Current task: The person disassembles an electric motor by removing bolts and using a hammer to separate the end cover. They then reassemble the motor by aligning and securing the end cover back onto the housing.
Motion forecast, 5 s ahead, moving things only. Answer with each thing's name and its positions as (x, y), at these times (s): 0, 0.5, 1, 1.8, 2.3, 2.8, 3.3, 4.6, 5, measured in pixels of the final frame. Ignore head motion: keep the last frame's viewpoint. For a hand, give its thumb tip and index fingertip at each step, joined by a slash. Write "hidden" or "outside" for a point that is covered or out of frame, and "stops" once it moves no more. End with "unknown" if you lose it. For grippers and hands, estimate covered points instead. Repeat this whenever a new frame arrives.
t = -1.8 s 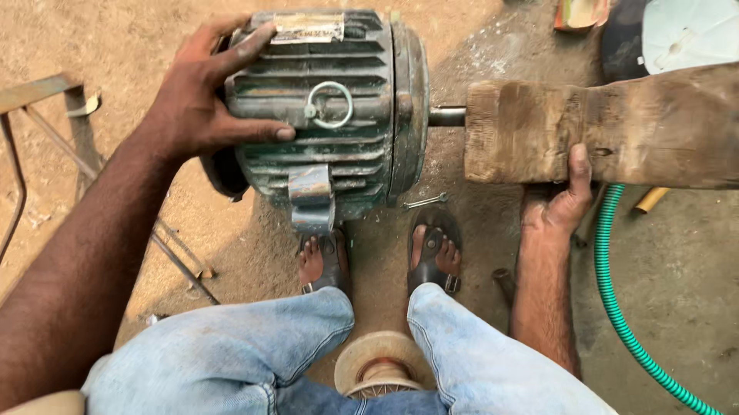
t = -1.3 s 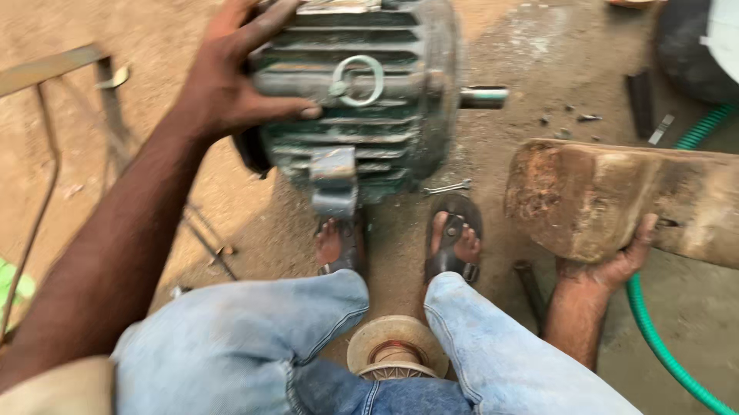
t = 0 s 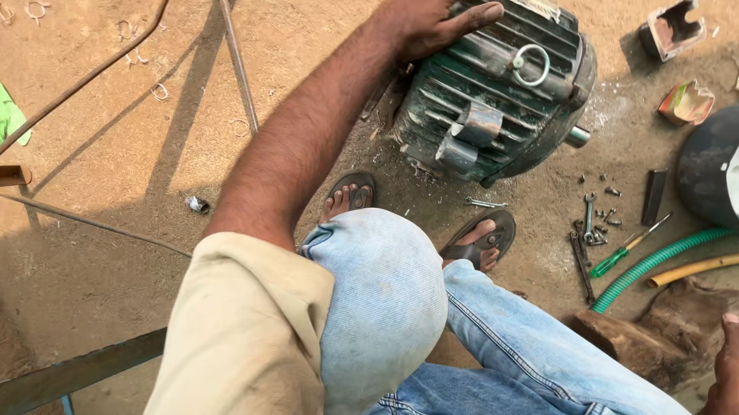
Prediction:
finned green motor housing: (487, 92) (525, 100) (525, 100) (525, 100) (525, 100) (525, 100) (525, 100) (513, 99) (483, 104)
large wooden block: (633, 352) (657, 357) stops
round metal end cover with centre hole: (376, 101) (382, 121) (382, 99) (381, 57) (378, 70) (370, 66) (353, 42) stops
green end cover with rotor and shaft: (563, 121) (623, 130) (623, 130) (623, 130) (623, 130) (623, 130) (623, 130) (614, 126) (587, 129)
left hand: (488, 23)/(483, 6) (454, 8)/outside (431, 23)/outside (372, 33)/(378, 8) (335, 29)/(334, 29) (325, 17)/(318, 25) (459, 20)/(474, 14) outside/(441, 27) (393, 11)/(417, 30)
right hand: (688, 324)/(729, 334) outside outside (724, 291)/outside (727, 308)/outside (711, 315)/outside (681, 276)/(725, 252) (565, 172)/(587, 150) (550, 166)/(573, 175)

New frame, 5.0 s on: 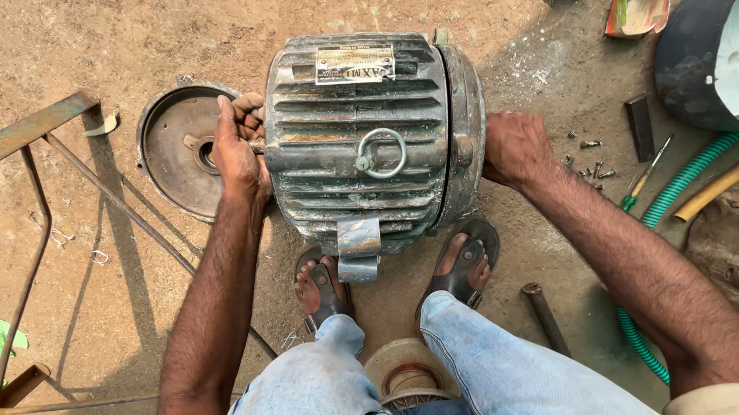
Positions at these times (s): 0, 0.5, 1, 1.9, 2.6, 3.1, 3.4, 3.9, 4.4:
finned green motor housing: (358, 143) (351, 141) (344, 125) (371, 137) (357, 139) (349, 144) (343, 146) (336, 140) (340, 139)
green end cover with rotor and shaft: (464, 138) (473, 133) (481, 131) (460, 128) (460, 128) (461, 142) (458, 128) stops
left hand: (217, 98)/(255, 98) (230, 93)/(265, 102) (216, 81)/(239, 89) (359, 116)/(342, 70) (353, 124)/(333, 76) (343, 114)/(322, 59) (342, 114)/(319, 57) stops
right hand: (474, 145)/(499, 145) (473, 156)/(505, 148) (482, 151)/(493, 117) (515, 155)/(528, 132) (469, 204)/(475, 162) (457, 106)/(460, 75) (457, 40)/(449, 31) (461, 126)/(456, 105) (470, 222)/(473, 225)

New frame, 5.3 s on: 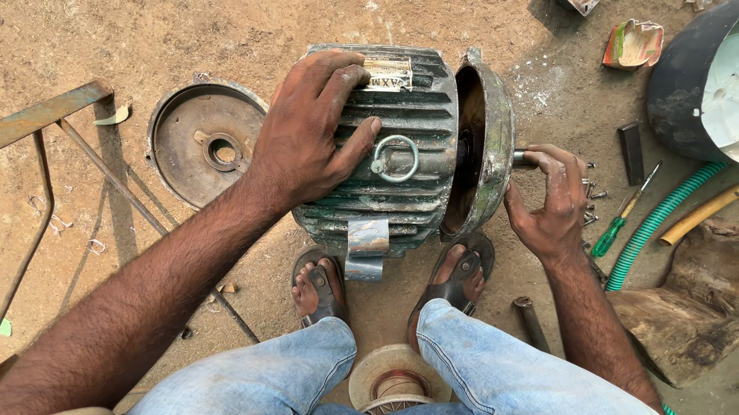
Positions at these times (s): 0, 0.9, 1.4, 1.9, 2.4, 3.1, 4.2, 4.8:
finned green motor housing: (375, 150) (377, 145) (373, 153) (375, 143) (396, 144) stops
green end cover with rotor and shaft: (485, 150) (474, 149) (466, 162) (454, 172) (461, 165) (457, 168) (443, 171) (453, 177)
left hand: (375, 127)/(360, 72) (367, 116)/(359, 92) (367, 119)/(363, 93) (369, 112)/(372, 87) (476, 203)/(442, 190) (476, 256)/(423, 252) (405, 248)/(414, 243) (417, 225)/(399, 206)
right hand: (508, 181)/(526, 158) (482, 172)/(505, 157) (477, 175)/(501, 175) (464, 196)/(480, 190) (472, 190)/(480, 184) (473, 198)/(481, 186) (472, 204)/(475, 200) (473, 207)/(481, 204)

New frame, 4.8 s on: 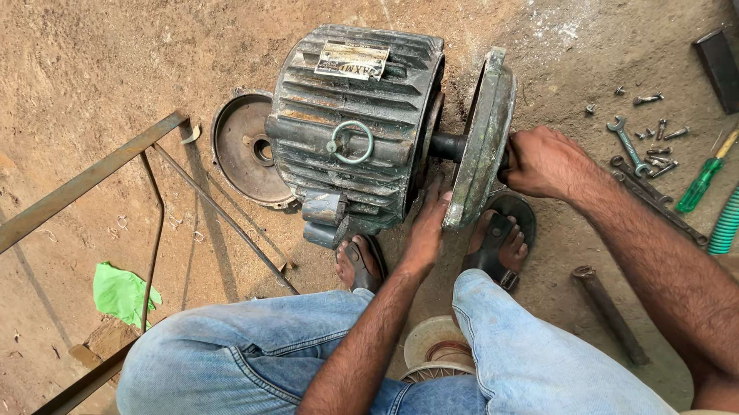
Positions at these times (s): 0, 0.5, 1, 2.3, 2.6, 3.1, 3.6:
green end cover with rotor and shaft: (480, 141) (488, 139) (489, 145) (513, 144) (509, 141) (509, 147) (503, 157)
left hand: (442, 198)/(433, 180) (450, 200)/(453, 182) (419, 195)/(443, 176) (468, 200)/(480, 192) (459, 202)/(480, 197) (467, 205)/(465, 176) (424, 207)/(444, 169)
right hand: (512, 171)/(524, 166) (512, 173)/(528, 175) (515, 174)/(535, 177) (518, 178)/(528, 159) (516, 177)/(531, 163) (519, 179)/(530, 165) (519, 186)/(536, 184)

